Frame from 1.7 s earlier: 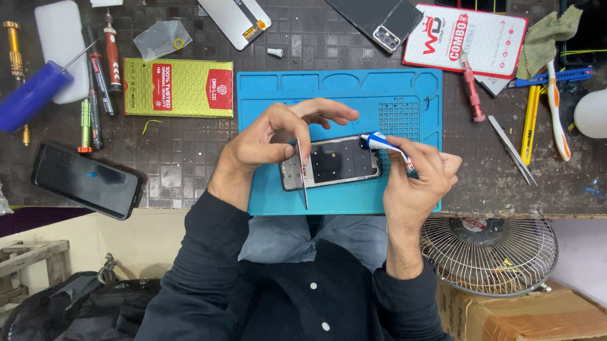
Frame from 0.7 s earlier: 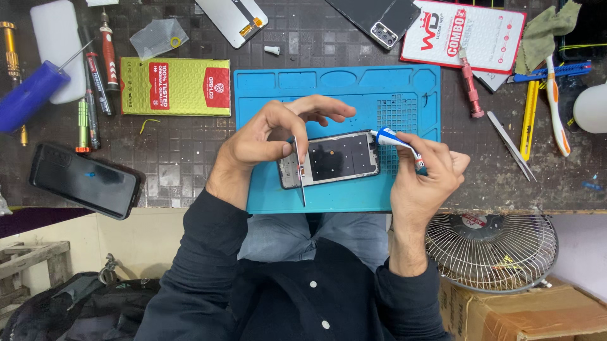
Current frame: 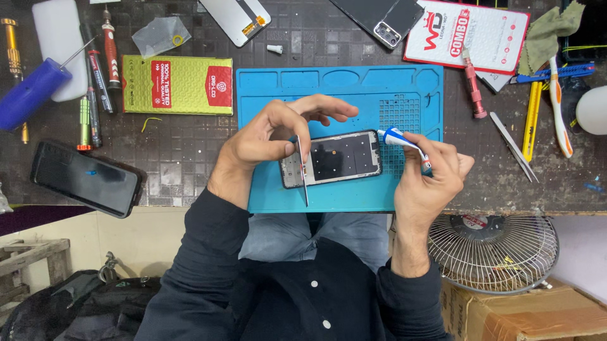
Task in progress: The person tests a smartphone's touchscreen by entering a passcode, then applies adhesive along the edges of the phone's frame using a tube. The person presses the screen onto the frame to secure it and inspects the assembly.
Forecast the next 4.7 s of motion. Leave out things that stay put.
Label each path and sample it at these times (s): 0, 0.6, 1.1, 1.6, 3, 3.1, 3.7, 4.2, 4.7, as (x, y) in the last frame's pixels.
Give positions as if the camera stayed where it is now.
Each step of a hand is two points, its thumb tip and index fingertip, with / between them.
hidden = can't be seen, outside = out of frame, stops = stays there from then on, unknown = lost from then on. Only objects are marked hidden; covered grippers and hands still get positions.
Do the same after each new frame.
blue and white adhesive tube: (404, 142) (406, 143) (408, 145) (431, 153) (402, 160) (402, 149) (433, 169) (314, 244) (277, 234)
black replacement screen with WD logo: (303, 170) (303, 170) (304, 170) (307, 171) (324, 158) (326, 156) (333, 134) (339, 125) (335, 124)
open phone frame without screen: (332, 159) (332, 159) (332, 159) (332, 159) (351, 128) (350, 118) (308, 188) (315, 185) (314, 186)
left hand: (289, 160)/(303, 160) (290, 161)/(304, 159) (289, 161)/(302, 161) (293, 161)/(306, 160) (313, 156)/(325, 141) (315, 154)/(323, 142) (319, 130)/(327, 117) (327, 117)/(334, 98) (325, 114)/(326, 91)
right hand: (404, 143)/(406, 134) (408, 144)/(407, 136) (411, 145)/(408, 138) (435, 148)/(436, 145) (401, 156)/(398, 150) (401, 146)/(396, 140) (434, 169)/(437, 161) (310, 242)/(315, 236) (278, 235)/(278, 228)

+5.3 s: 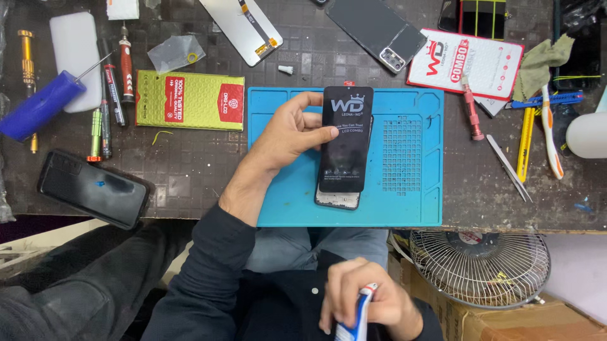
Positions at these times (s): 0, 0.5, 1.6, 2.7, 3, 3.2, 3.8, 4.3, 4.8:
blue and white adhesive tube: (358, 316) hidden (340, 212) (340, 209) (340, 209) (341, 209) stops
left hand: (334, 130)/(333, 104) (337, 129)/(335, 101) (342, 123)/(346, 101) stops

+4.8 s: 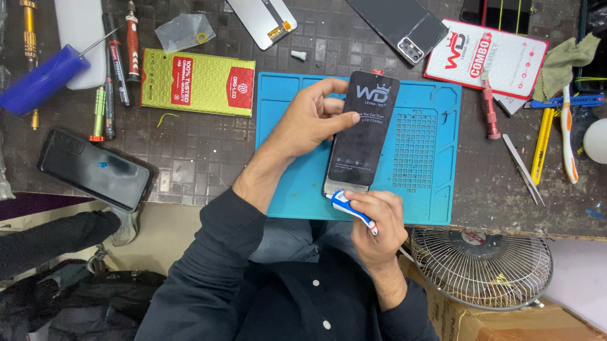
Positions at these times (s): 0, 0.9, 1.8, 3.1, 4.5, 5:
blue and white adhesive tube: (353, 208) (360, 208) (368, 207) (384, 208) (395, 211) (398, 209)
right hand: (359, 203)/(355, 201) (361, 199)/(363, 199) (371, 202)/(371, 199) (382, 201)/(384, 201) (396, 202)/(397, 204) (399, 202)/(400, 202)

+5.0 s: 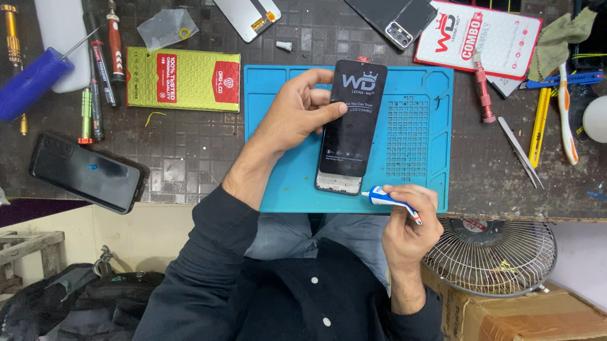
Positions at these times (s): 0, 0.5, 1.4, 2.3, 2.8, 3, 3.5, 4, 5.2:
blue and white adhesive tube: (393, 200) (394, 198) (395, 194) (395, 191) (395, 189) (396, 187) (395, 185) (411, 193) (373, 215)
black replacement screen with WD logo: (353, 118) (354, 117) (353, 119) (354, 119) (353, 118) (353, 118) (353, 119) (353, 120) (332, 127)
open phone frame without screen: (338, 183) (338, 183) (338, 183) (338, 183) (338, 183) (338, 183) (338, 183) (338, 183) (291, 173)
left hand: (343, 107)/(344, 84) (343, 107)/(345, 83) (344, 109)/(344, 83) (344, 109)/(344, 83) (344, 109)/(343, 83) (344, 108)/(343, 82) (344, 109)/(343, 82) (343, 110)/(343, 84) (331, 114)/(341, 84)
right hand: (394, 192)/(394, 193) (397, 191)/(396, 191) (398, 187)/(396, 187) (398, 183)/(397, 185) (399, 182)/(399, 182) (399, 181)/(399, 181) (398, 179)/(399, 179) (408, 187)/(415, 185) (382, 200)/(374, 202)

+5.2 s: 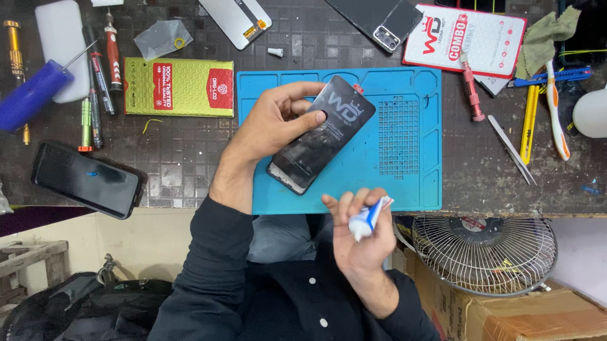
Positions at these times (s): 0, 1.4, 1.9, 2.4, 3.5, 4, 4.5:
blue and white adhesive tube: (369, 217) (375, 128) (382, 142) (428, 134) (403, 158) stops
black replacement screen with WD logo: (325, 132) (316, 142) (318, 148) (314, 168) stops
open phone frame without screen: (286, 178) (285, 183) (284, 185) (356, 156) stops
left hand: (323, 119)/(332, 90) (316, 130)/(325, 98) (318, 139)/(330, 101) (314, 165)/(338, 131) stops
right hand: (377, 202)/(369, 204) (346, 107)/(320, 85) (372, 122)/(348, 110) (420, 144)/(420, 117) (401, 153)/(396, 152) (400, 152)/(395, 151) (407, 149)/(401, 149)

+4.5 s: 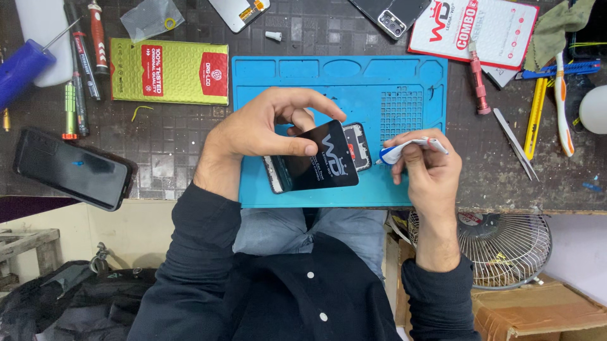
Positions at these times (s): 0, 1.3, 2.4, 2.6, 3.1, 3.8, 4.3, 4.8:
blue and white adhesive tube: (408, 148) (594, 128) (399, 114) (400, 116) (400, 115) (444, 101) (429, 98) (429, 98)
black replacement screen with WD logo: (316, 157) (317, 158) (318, 156) (318, 157) (319, 157) (321, 157) (307, 165) (321, 164)
left hand: (314, 156)/(339, 119) (316, 155)/(339, 117) (317, 154)/(342, 117) (317, 155)/(340, 117) (318, 156)/(343, 118) (321, 154)/(344, 116) (327, 150)/(351, 100) (322, 145)/(340, 87)
right hand: (410, 140)/(403, 140) (560, 135)/(551, 129) (398, 108)/(398, 109) (398, 109)/(398, 110) (398, 109)/(399, 110) (440, 95)/(467, 83) (340, 200)/(322, 125) (344, 185)/(329, 126)

